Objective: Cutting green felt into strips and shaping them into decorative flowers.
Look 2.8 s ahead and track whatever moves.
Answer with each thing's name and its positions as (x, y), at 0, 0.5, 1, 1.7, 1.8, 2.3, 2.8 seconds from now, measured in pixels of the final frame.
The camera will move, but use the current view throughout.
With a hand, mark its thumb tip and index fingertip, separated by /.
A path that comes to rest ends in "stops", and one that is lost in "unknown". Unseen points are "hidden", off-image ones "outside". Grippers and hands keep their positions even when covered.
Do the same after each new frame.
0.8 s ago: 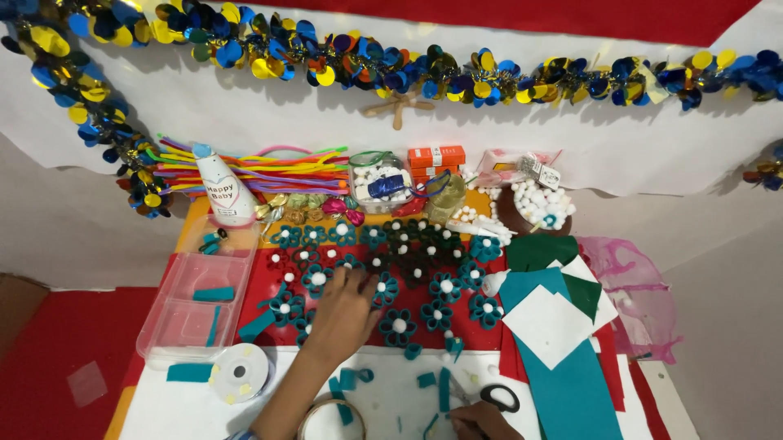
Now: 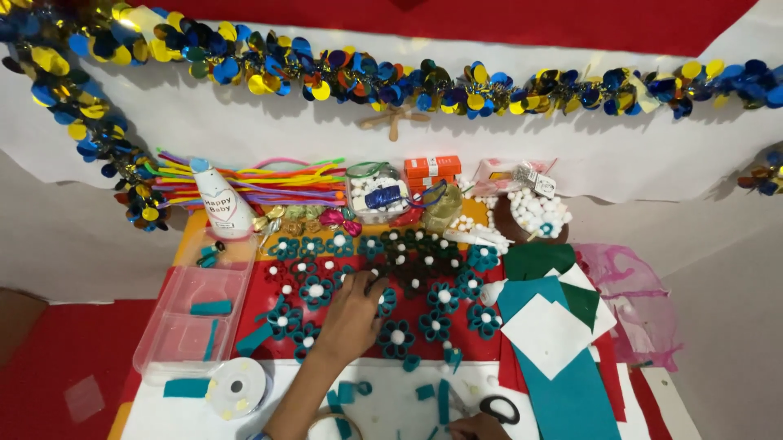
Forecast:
teal felt flower: (383, 298) (389, 298) (398, 303) (422, 368) (421, 371) (421, 374) (433, 374)
left hand: (376, 317)/(386, 281) (385, 314)/(393, 284) (394, 323)/(402, 286) (402, 355)/(428, 348) (403, 354)/(428, 352) (419, 368)/(433, 359) (423, 394)/(423, 327)
right hand: (454, 430)/(456, 435) (451, 430)/(453, 434) (440, 430)/(451, 432) (448, 379)/(451, 343) (437, 376)/(441, 343) (436, 394)/(442, 358) (439, 400)/(455, 359)

